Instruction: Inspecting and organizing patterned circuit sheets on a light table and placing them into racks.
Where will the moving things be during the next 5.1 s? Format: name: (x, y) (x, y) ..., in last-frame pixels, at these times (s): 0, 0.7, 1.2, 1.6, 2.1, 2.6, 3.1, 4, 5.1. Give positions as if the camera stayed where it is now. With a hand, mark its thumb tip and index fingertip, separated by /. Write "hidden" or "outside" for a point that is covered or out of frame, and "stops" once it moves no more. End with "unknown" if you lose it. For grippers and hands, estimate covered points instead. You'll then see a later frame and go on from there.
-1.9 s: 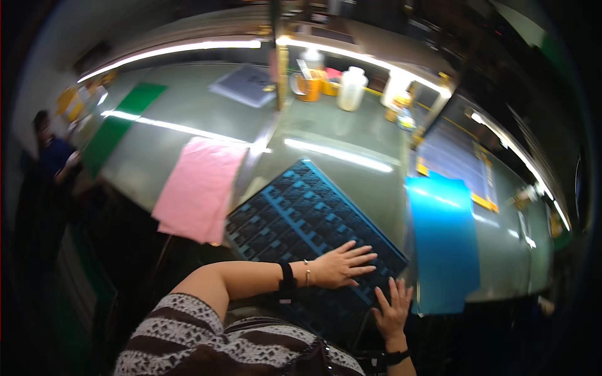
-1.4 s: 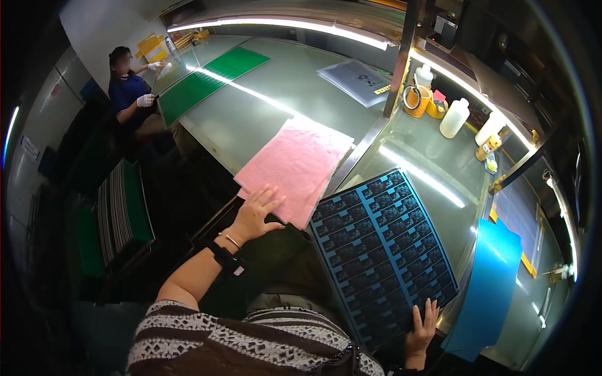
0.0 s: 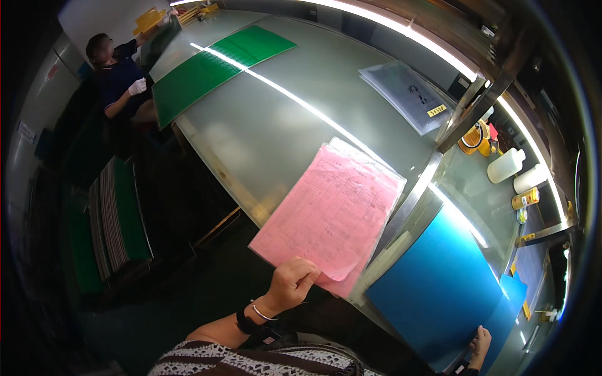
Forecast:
blue circuit panel: (442, 287) (435, 292) (434, 292) (434, 293) (434, 293) (433, 292) (432, 292) (467, 333) hidden
blue circuit panel: (513, 296) (513, 296) (513, 296) (513, 296) (513, 296) (513, 296) (513, 296) (493, 341) (486, 362)
left hand: (316, 272)/(315, 272) (317, 277)/(317, 275) (319, 280)/(318, 278) (320, 278)/(325, 272) (327, 284)/(330, 270) (326, 282)/(330, 269) (324, 279)/(325, 267) (367, 326)/(391, 301) (433, 367)/(456, 364)
right hand: (482, 326)/(477, 331) (476, 334)/(475, 337) (474, 334)/(473, 337) (473, 335)/(472, 337) (474, 335)/(473, 340) (473, 336)/(472, 337) (474, 336)/(473, 341) outside (481, 357)/(482, 363)

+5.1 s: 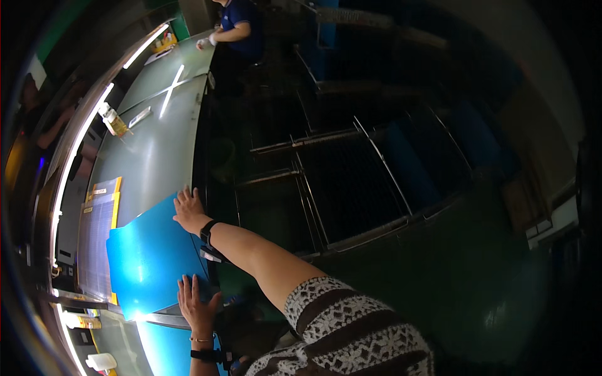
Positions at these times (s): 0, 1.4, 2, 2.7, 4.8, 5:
blue circuit panel: (155, 256) (144, 256) (90, 221) (173, 252) (176, 237) (176, 237)
black patterned circuit film: hidden hidden hidden (158, 266) outside outside
left hand: (219, 296)/(194, 276) (183, 299)/(175, 287) (132, 322)/(137, 298) (167, 310)/(170, 282) outside outside
right hand: (174, 216)/(177, 198) (168, 229)/(179, 238) (149, 237)/(132, 225) (224, 326)/(209, 308) (200, 324)/(199, 323) (226, 324)/(228, 321)

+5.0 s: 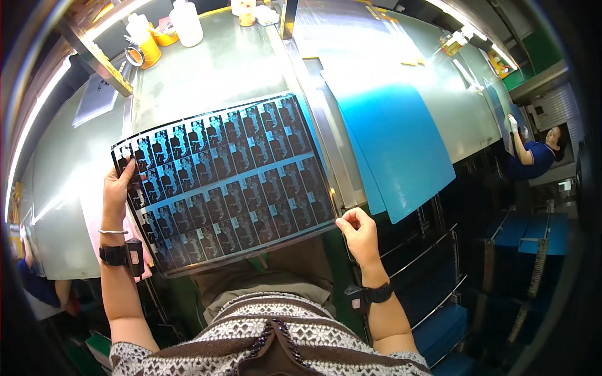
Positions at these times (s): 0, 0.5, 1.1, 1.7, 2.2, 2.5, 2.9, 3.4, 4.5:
black patterned circuit film: (229, 180) (228, 178) (229, 192) (236, 192) (231, 191) (233, 190) (234, 189) (230, 190) (227, 192)
left hand: (131, 161)/(135, 159) (132, 158)/(136, 156) (144, 188)/(145, 190) (135, 190)/(135, 186) (136, 180)/(134, 182) (137, 180)/(134, 182) (137, 181)/(134, 183) (138, 181)/(136, 179) (138, 197)/(130, 183)
right hand: (338, 220)/(344, 222) (337, 219)/(343, 221) (343, 220)/(349, 221) (340, 230)/(345, 231) (338, 234)/(344, 235) (337, 234)/(344, 234) (337, 233)/(344, 235) (339, 231)/(345, 232) (340, 222)/(346, 223)

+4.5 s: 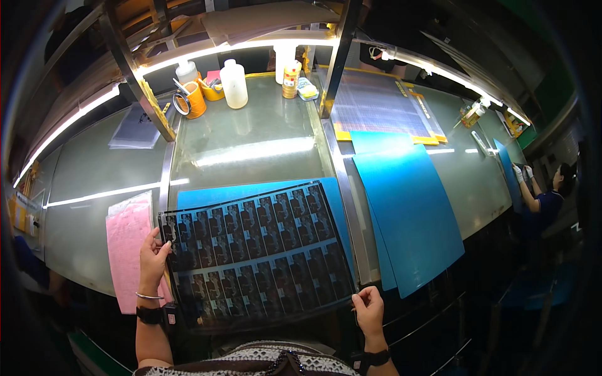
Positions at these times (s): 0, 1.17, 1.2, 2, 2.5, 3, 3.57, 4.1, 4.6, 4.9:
black patterned circuit film: (256, 259) (259, 258) (259, 258) (232, 253) (226, 257) (179, 277) (91, 288) stops
pink form in plastic sleeve: (128, 252) (128, 252) (128, 252) (128, 252) (128, 252) (143, 263) (135, 281) (160, 299) (163, 298) (185, 288)
pink form in plastic sleeve: hidden hidden hidden hidden hidden hidden (82, 258) (82, 258) (82, 258) (93, 274)
left hand: (168, 244)/(161, 228) (169, 243)/(161, 225) (169, 243)/(161, 224) (184, 210)/(182, 193) (184, 212)/(182, 193) (130, 282)/(120, 289) (126, 302)/(128, 302) (151, 324)/(152, 319) (154, 323)/(155, 318) (138, 318)/(142, 325)
right hand: (354, 296)/(360, 297) (354, 297)/(359, 290) (354, 297)/(359, 291) (361, 293)/(364, 289) (361, 293)/(365, 287) (351, 270)/(354, 262) (224, 294)/(223, 289) (211, 310)/(213, 308) (210, 316)/(210, 307) (227, 303)/(221, 292)

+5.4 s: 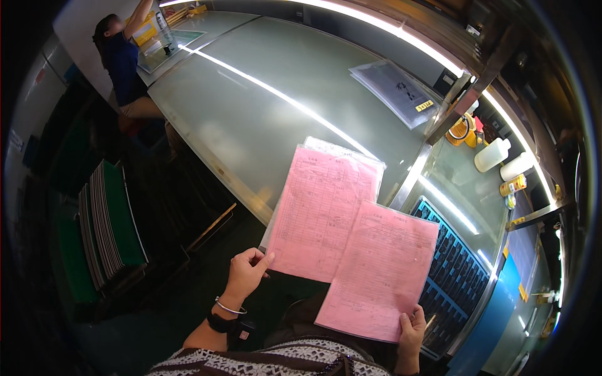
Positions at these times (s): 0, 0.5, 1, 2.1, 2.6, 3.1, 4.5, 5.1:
pink form in plastic sleeve: (381, 273) (380, 272) (377, 272) (371, 268) (328, 224) hidden (350, 222) (350, 222)
pink form in plastic sleeve: (320, 214) (324, 216) (331, 217) (333, 214) hidden hidden hidden hidden
left hand: (272, 255)/(266, 264) (272, 257)/(266, 266) (265, 256)/(260, 265) (264, 252)/(259, 260) (271, 254)/(265, 249) (367, 203)/(366, 190) (407, 220)/(411, 195) (413, 216)/(406, 186)
right hand: (402, 316)/(406, 304) (402, 316)/(405, 304) (398, 314)/(401, 304) (393, 310)/(395, 298) (356, 266)/(362, 248) (430, 329)/(435, 328) (468, 277)/(480, 270) (419, 354)/(443, 343)

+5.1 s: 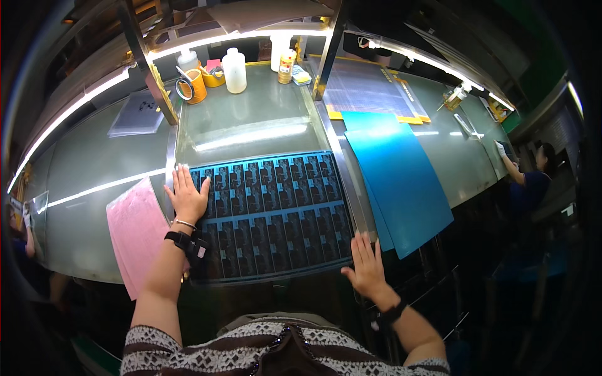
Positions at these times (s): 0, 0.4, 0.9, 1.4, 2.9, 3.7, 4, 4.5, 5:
blue circuit panel: (270, 212) (273, 212) (271, 220) (289, 225) hidden hidden hidden hidden hidden
black patterned circuit film: (270, 213) (273, 212) (271, 220) (289, 226) hidden hidden hidden hidden hidden
panel with dark grid film: hidden hidden hidden hidden (387, 28) (387, 28) (393, 28) (433, 114) (400, 198)
left hand: (205, 182)/(182, 169) (198, 266)/(182, 252) (204, 278)/(209, 288) (195, 280)/(205, 282) (269, 261)/(258, 226) (270, 262)/(258, 228) (269, 262)/(261, 227) (269, 261)/(258, 226) (271, 258)/(265, 219)
right hand: (340, 267)/(354, 239) (356, 252)/(353, 258) (363, 261)/(360, 262) (375, 274)/(367, 257) (436, 140)/(444, 140) (428, 66)/(410, 75) (393, 42)/(391, 40) (457, 175)/(455, 170) (408, 246)/(403, 251)

